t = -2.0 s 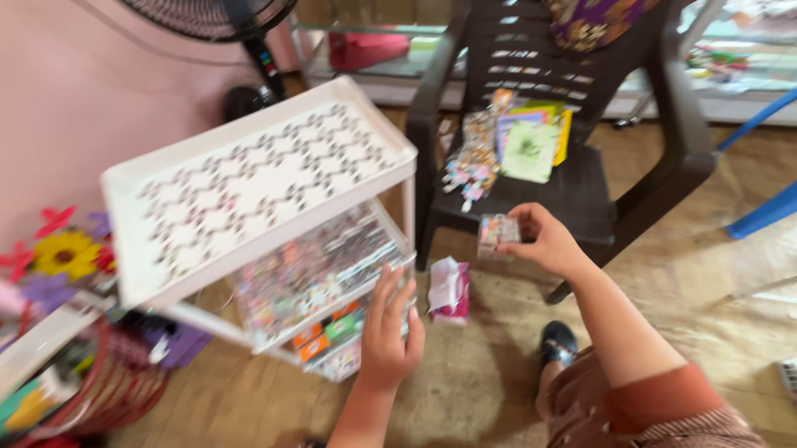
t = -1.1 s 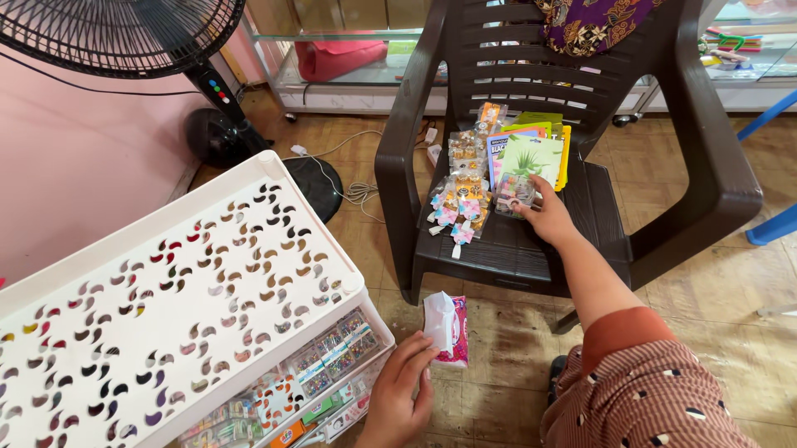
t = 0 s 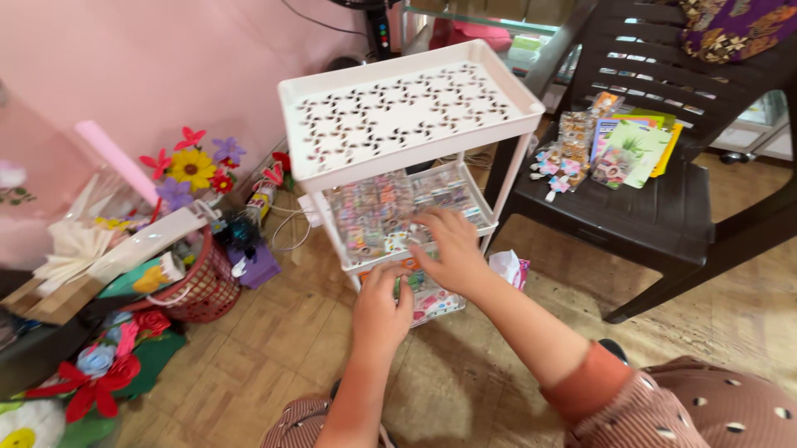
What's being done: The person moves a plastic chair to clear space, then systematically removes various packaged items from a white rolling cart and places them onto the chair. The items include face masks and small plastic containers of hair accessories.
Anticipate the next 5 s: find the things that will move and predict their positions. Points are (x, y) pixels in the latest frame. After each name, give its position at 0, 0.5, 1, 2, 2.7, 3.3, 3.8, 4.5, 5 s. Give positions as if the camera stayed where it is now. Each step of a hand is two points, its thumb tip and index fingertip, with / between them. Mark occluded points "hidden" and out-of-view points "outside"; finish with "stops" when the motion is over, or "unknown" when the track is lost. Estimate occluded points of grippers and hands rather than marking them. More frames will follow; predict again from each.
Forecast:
clear plastic boxes of colorful hair ties: hidden (375, 232) (365, 233) (593, 205) (624, 164) (627, 158) stops
clear plastic boxes of colorful hair ties: hidden hidden hidden hidden hidden hidden hidden (399, 200) (419, 216)
left hand: (405, 280)/(406, 271) (380, 293)/(381, 287) (385, 289)/(380, 274) (545, 271)/(542, 248) (535, 273)/(529, 249) (533, 275)/(527, 249) (475, 254)/(479, 240) (402, 259)/(395, 238) (403, 256)/(398, 235)
right hand: (414, 250)/(418, 219) (368, 250)/(362, 202) (365, 256)/(360, 203) (580, 223)/(594, 183) (600, 202)/(609, 168) (613, 193)/(632, 155) (553, 224)/(546, 215) (403, 234)/(404, 192) (422, 237)/(426, 201)

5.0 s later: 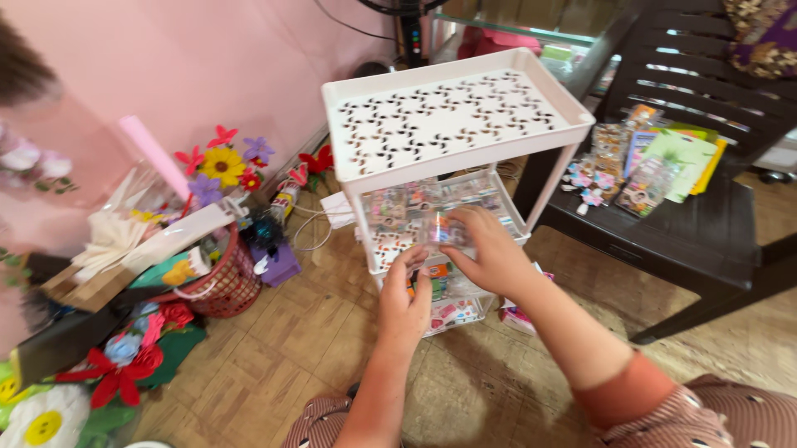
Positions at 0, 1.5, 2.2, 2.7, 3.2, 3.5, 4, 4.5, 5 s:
clear plastic boxes of colorful hair ties: (445, 230) (682, 202) (692, 188) stops
clear plastic boxes of colorful hair ties: hidden hidden hidden hidden (419, 197) (427, 197) (560, 263) (698, 225) (678, 212)
left hand: (427, 269)/(422, 248) (553, 279)/(561, 272) (553, 284)/(562, 278) (444, 289)/(450, 274) (433, 283)/(440, 273) (432, 279)/(439, 271) (460, 292)/(468, 283) (502, 291)/(510, 286) (511, 282)/(519, 277)
right hand: (447, 252)/(452, 215) (673, 215)/(697, 179) (726, 167)/(747, 147) (516, 266)/(511, 247) (419, 214)/(426, 166) (429, 213)/(428, 175) (563, 283)/(552, 235) (686, 240)/(707, 208) (678, 225)/(695, 198)

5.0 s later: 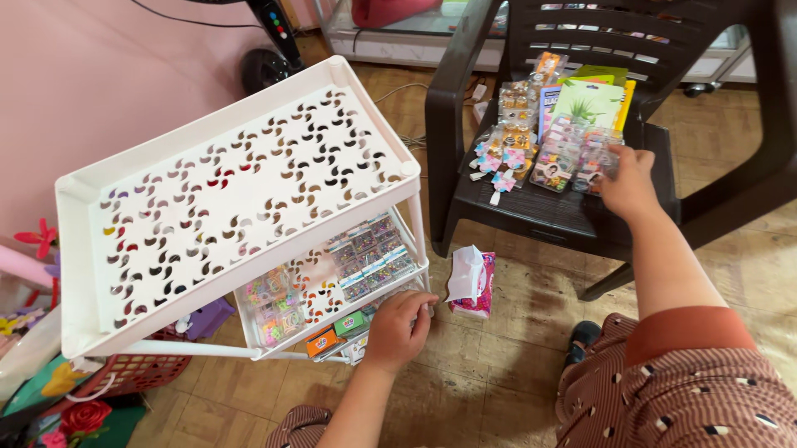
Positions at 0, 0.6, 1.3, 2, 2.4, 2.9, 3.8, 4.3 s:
stack of clear hair tie boxes: (273, 307) (273, 307) (273, 307) (273, 307) (270, 299) (287, 346) (300, 312) (404, 298)
small clear hair accessory boxes: hidden hidden (205, 298) (205, 298) (205, 298) (205, 298) (337, 254) (410, 297)
left hand: (425, 306)/(432, 298) (417, 327)/(424, 315) (320, 381)/(325, 369) (261, 426)/(265, 410) (275, 379)/(278, 363) (331, 341)/(273, 312) (326, 304)/(311, 283) (404, 312)/(392, 277)
right hand: (599, 180)/(611, 148) (599, 185)/(614, 164) (358, 351)/(344, 349) (271, 282)/(291, 242) (283, 313)/(302, 251) (302, 349)/(305, 300) (367, 255)/(376, 218) (419, 296)/(421, 265)

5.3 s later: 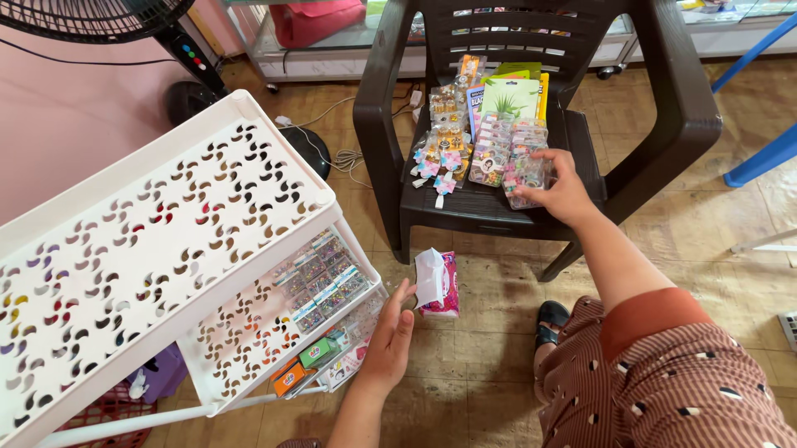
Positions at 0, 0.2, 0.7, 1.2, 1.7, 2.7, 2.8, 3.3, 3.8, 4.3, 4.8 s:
stack of clear hair tie boxes: (526, 182) (541, 181) (576, 142) (564, 133) (557, 141) stops
row of clear boxes with teal labels: (330, 297) (330, 297) (330, 297) (330, 297) (330, 297) (330, 297) (330, 297) (307, 303) (306, 309) (300, 307) (295, 304)
left hand: (407, 314)/(405, 281) (409, 313)/(408, 282) (407, 308)/(410, 287) (412, 312)/(415, 294) (391, 332)/(392, 308) (240, 346)/(280, 310) (238, 345)/(279, 309) (243, 341)/(277, 312) (245, 341)/(280, 309) (249, 340)/(283, 309) (254, 338)/(286, 311)
right hand: (519, 193)/(534, 157) (536, 194)/(550, 159) (566, 152)/(589, 122) (567, 153)/(585, 112) (585, 123)/(601, 90) (335, 276)/(356, 252) (332, 272)/(355, 252) (319, 280)/(343, 257) (309, 282)/(342, 273) (297, 302)/(332, 266) (294, 293)/(326, 259)

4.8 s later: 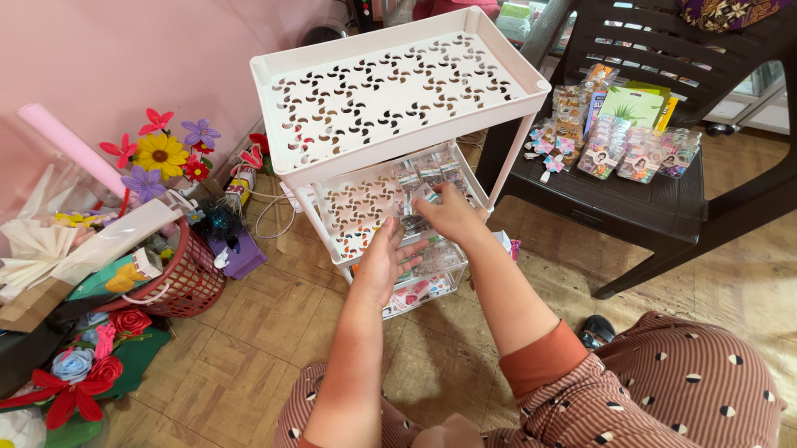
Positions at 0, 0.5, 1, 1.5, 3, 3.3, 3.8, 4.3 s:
row of clear boxes with teal labels: (417, 209) (412, 207) (409, 207) (411, 203) (396, 211) (399, 207) (422, 204) (506, 218)
left hand: (387, 219)/(397, 219) (388, 219)/(395, 207) (390, 217)/(398, 203) (367, 212)/(364, 197) (378, 198)/(387, 196) (394, 206)/(383, 203) (434, 214)/(395, 189) (518, 245)/(487, 206)
right hand: (416, 203)/(441, 189) (414, 191)/(420, 188) (406, 205)/(409, 180) (416, 195)/(430, 180) (401, 190)/(394, 209) (408, 182)/(395, 198) (436, 192)/(397, 192) (528, 221)/(493, 208)

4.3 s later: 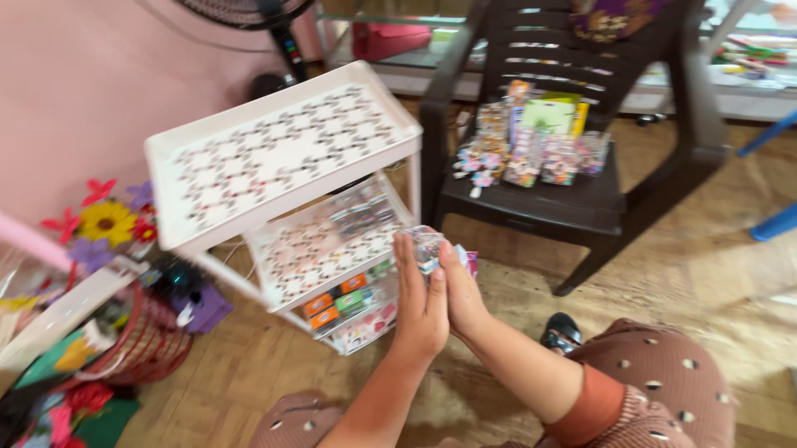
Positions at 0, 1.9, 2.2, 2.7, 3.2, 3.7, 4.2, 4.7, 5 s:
row of clear boxes with teal labels: (425, 248) (585, 183) stops
left hand: (438, 272)/(406, 238) (537, 206)/(561, 215) (505, 229)/(530, 238) (416, 277)/(447, 280) (316, 261)/(324, 252) (308, 263)/(318, 254) stops
right hand: (447, 246)/(418, 237) (593, 157)/(593, 131) (791, 274)/(725, 219) unknown

